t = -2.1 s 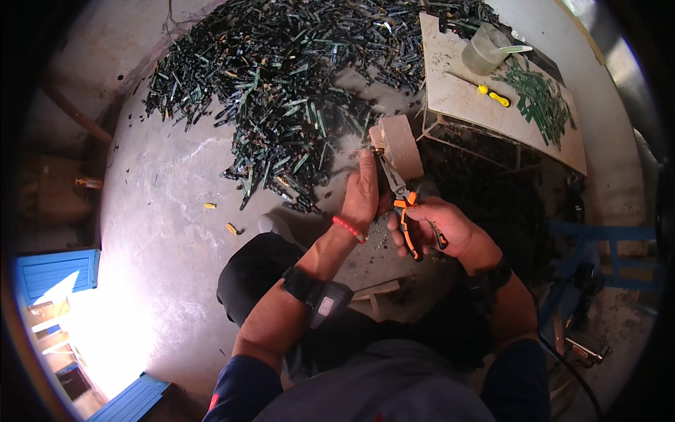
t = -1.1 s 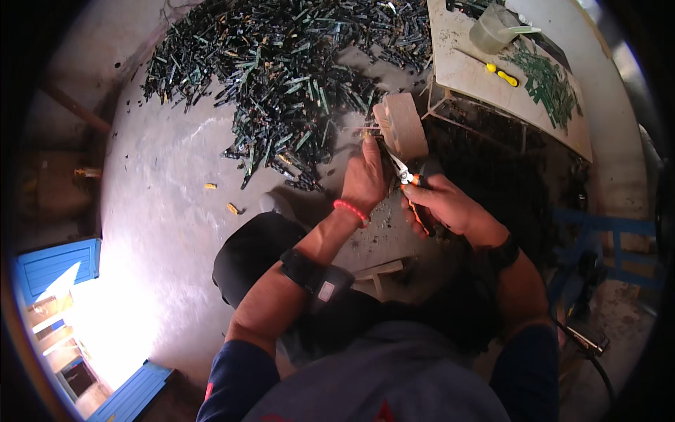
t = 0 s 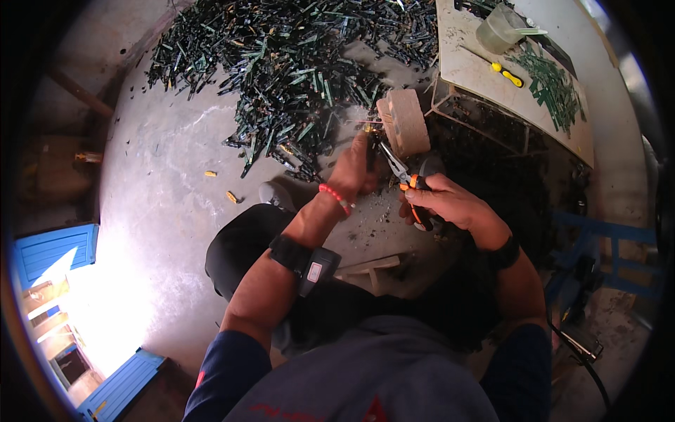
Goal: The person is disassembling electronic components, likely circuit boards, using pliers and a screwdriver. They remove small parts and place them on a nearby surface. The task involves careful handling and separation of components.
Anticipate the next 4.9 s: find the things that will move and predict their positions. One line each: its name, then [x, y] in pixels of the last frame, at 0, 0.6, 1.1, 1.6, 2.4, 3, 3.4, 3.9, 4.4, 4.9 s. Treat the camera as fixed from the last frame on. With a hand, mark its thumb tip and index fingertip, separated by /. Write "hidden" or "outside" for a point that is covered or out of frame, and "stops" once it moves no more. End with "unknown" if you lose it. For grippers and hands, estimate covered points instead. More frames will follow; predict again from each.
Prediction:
orange and black needle-nose pliers: [409, 184] [404, 177] [410, 175] [420, 180] [431, 201] [413, 165] [406, 165] [397, 168] [384, 179] [381, 180]
bunch of dark circuit board strips: [371, 151] [372, 150] [373, 151] [374, 163] [359, 172] [361, 153] stops
left hand: [378, 163]/[371, 155] [361, 128]/[372, 169] [377, 150]/[379, 164] [377, 180]/[374, 174] [358, 166]/[358, 195] [350, 142]/[361, 168] [352, 139]/[363, 166] [350, 140]/[367, 164] [341, 139]/[366, 171] [342, 139]/[358, 168]
right hand: [407, 192]/[404, 201] [405, 181]/[395, 199] [408, 178]/[405, 198] [424, 187]/[425, 201] [440, 205]/[432, 226] [410, 177]/[414, 160] [411, 179]/[415, 150] [400, 184]/[408, 157] [385, 199]/[393, 192] [376, 200]/[377, 192]

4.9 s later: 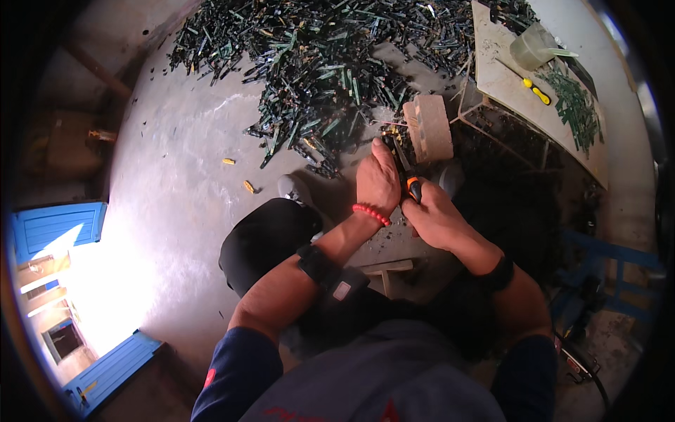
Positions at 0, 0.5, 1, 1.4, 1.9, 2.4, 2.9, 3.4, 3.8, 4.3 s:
orange and black needle-nose pliers: [411, 183] [435, 168] [442, 183] [429, 177] [416, 178] [411, 179] [406, 182] [428, 172] [417, 196] [486, 145]
left hand: [377, 138]/[388, 168] [382, 152]/[389, 179] [384, 137]/[390, 167] [379, 135]/[393, 166] [377, 132]/[390, 169] [379, 137]/[384, 168] [381, 146]/[384, 168] [387, 179]/[382, 169] [386, 163]/[381, 174] [375, 143]/[392, 139]
right hand: [405, 202]/[406, 194] [445, 177]/[443, 159] [435, 200]/[425, 194] [427, 196]/[432, 181] [413, 199]/[420, 186] [411, 200]/[417, 188] [404, 202]/[405, 190] [439, 181]/[438, 163] [412, 222]/[408, 219] [475, 161]/[472, 150]

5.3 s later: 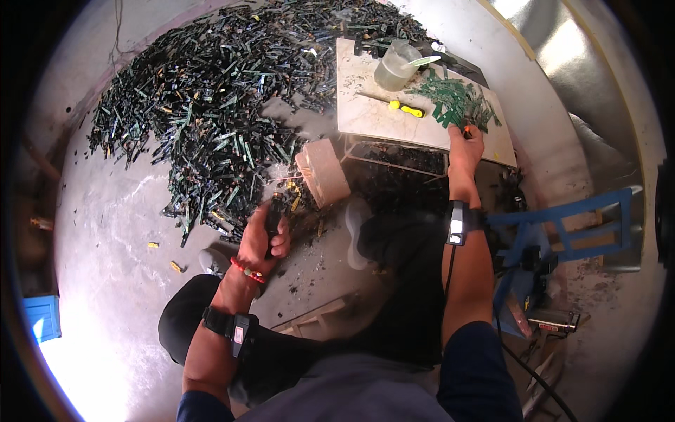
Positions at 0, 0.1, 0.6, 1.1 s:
orange and black needle-nose pliers: [466, 130] [456, 125] [427, 119] [415, 125]
left hand: [263, 201]/[278, 227] [266, 201]/[280, 226] [274, 200]/[289, 221] [269, 199]/[291, 209]
right hand: [450, 127]/[461, 125] [442, 127]/[453, 123] [428, 124]/[435, 117] [283, 237]/[276, 190]

